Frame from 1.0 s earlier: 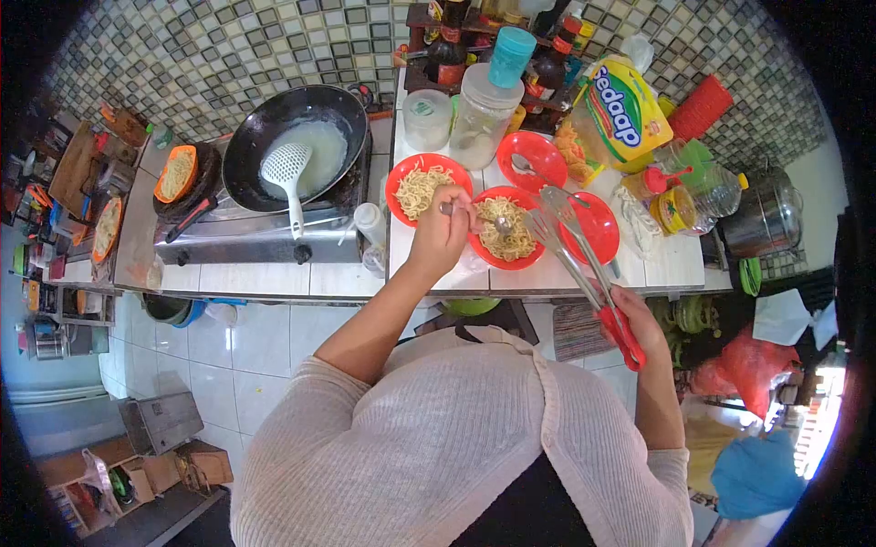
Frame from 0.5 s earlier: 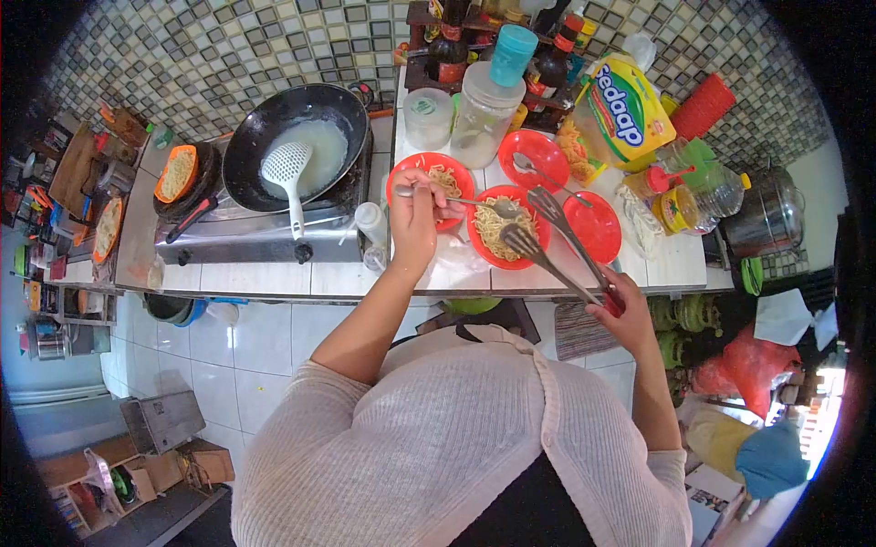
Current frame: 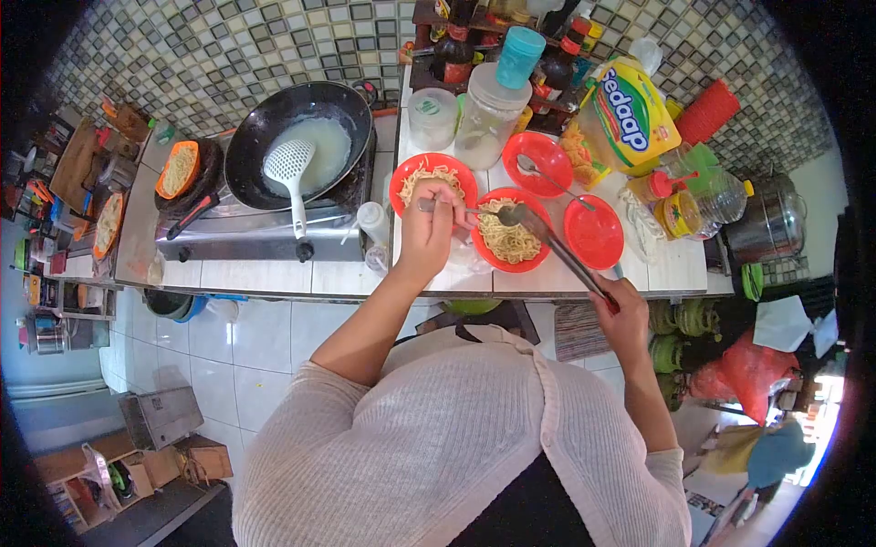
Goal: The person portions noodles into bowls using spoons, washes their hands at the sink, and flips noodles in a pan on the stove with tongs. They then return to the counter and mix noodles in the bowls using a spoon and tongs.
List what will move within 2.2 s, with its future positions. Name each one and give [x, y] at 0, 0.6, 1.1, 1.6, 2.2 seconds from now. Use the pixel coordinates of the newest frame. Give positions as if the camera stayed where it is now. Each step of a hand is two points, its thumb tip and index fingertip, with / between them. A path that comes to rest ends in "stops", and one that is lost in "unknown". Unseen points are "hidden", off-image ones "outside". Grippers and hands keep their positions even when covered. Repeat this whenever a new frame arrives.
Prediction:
metal tongs with red handle: [564, 253] [574, 250] [605, 243] [620, 223] [640, 215]
metal spoon: [474, 211] [476, 217] [507, 217] [488, 226] [502, 224]
left hand: [443, 196]/[449, 195] [445, 198]/[459, 198] [488, 206]/[495, 206] [470, 236]/[450, 220] [509, 167]/[494, 173]
right hand: [594, 297]/[600, 275] [593, 297]/[601, 276] [619, 273]/[616, 260] [642, 246]/[628, 234] [666, 238]/[646, 224]

